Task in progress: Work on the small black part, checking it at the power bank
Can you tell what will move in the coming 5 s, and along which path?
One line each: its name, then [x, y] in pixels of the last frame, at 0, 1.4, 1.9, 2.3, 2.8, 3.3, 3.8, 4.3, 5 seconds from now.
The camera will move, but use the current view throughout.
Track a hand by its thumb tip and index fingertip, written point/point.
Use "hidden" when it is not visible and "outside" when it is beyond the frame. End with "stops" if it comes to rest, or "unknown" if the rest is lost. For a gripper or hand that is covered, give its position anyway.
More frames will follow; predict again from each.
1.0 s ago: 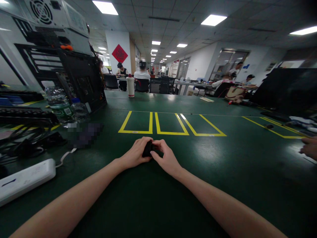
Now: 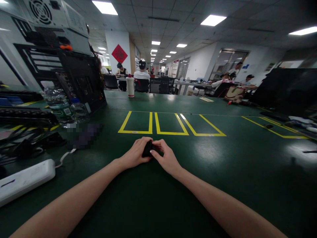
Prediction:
right hand: [152, 151]/[151, 145] [153, 151]/[152, 143] [153, 152]/[152, 145] [153, 151]/[152, 142] [152, 152]/[152, 145] [152, 152]/[151, 144] [154, 151]/[152, 141] [153, 153]/[153, 146] [153, 156]/[158, 141]

